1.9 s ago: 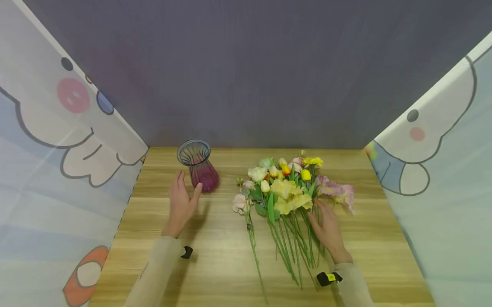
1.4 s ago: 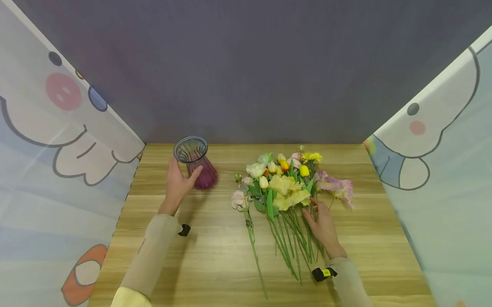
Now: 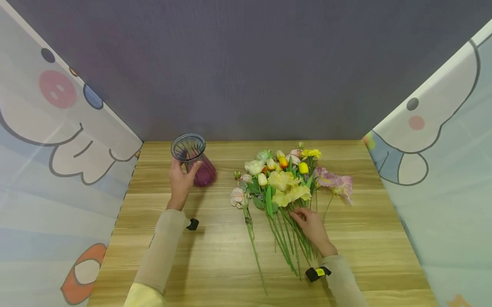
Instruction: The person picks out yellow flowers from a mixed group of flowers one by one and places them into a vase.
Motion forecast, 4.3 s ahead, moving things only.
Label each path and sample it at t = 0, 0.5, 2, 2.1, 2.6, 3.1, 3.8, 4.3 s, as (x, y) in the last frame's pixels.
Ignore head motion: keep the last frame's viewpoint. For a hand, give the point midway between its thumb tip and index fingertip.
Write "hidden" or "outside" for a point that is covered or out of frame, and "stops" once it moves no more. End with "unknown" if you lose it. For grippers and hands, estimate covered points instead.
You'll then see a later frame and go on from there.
purple glass vase: (195, 160) (195, 160) (195, 161) (195, 161) (195, 164) (201, 168) stops
large ruffled yellow flower: (284, 182) (289, 172) (236, 77) (231, 78) (196, 127) (185, 146) stops
right hand: (293, 218) (299, 208) (223, 117) (216, 116) (202, 139) (224, 186) (255, 201) (277, 207)

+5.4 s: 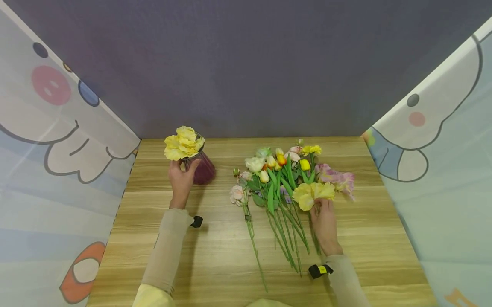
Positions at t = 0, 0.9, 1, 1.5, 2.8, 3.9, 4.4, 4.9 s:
large ruffled yellow flower: (313, 194) (308, 170) (306, 161) (297, 125) (200, 102) (196, 142) stops
right hand: (317, 208) (317, 182) (315, 174) (301, 134) (206, 111) (242, 198) (265, 201) (272, 204)

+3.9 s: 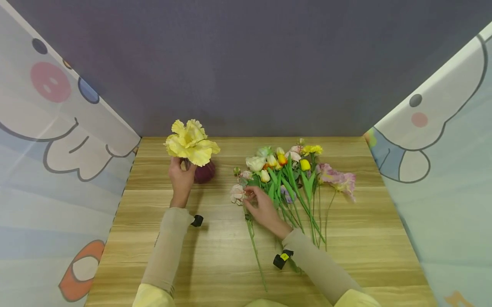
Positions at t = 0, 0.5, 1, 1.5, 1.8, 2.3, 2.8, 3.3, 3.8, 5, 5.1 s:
pale yellow tulip: (264, 176) (264, 176) (264, 176) (264, 177) (262, 178) (262, 179) (269, 166) (295, 133) (324, 119) (314, 106) (300, 105)
right hand: (242, 198) (266, 201) (273, 204) (272, 208) (273, 208) (271, 207) (273, 197) (278, 165) (281, 129) (268, 120) (255, 120)

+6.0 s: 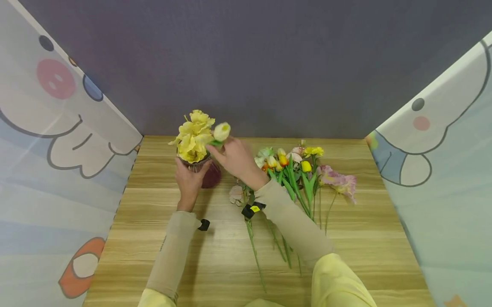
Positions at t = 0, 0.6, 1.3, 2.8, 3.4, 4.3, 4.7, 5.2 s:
pale yellow tulip: (221, 132) (211, 146) stops
pale yellow tulip: (271, 161) (271, 161) (271, 161) (268, 164) (275, 159) (317, 117) (346, 114) (283, 117)
right hand: (207, 144) (231, 183) (266, 192) (279, 192) (283, 188) (289, 153) (288, 133) (243, 137)

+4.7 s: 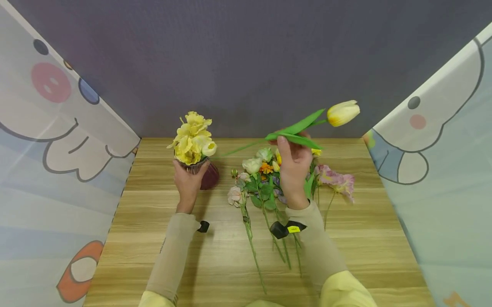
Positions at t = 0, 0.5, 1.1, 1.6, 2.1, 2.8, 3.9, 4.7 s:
pale yellow tulip: (342, 113) (280, 117) (206, 155) (180, 168) stops
orange-yellow tulip: (281, 160) (281, 160) (281, 160) (281, 160) (281, 160) (281, 160) (281, 160) (282, 149)
right hand: (285, 134) (240, 138) (205, 168) (222, 179) (244, 184) (279, 184) (296, 190) (295, 181)

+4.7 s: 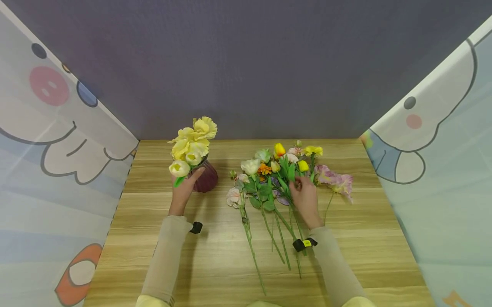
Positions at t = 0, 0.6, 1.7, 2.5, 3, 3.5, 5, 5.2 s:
orange-yellow tulip: (280, 150) (292, 107) (229, 103) (209, 150) stops
right hand: (293, 182) (278, 147) (211, 136) (220, 178) (241, 190) (261, 195) (308, 194) (310, 195)

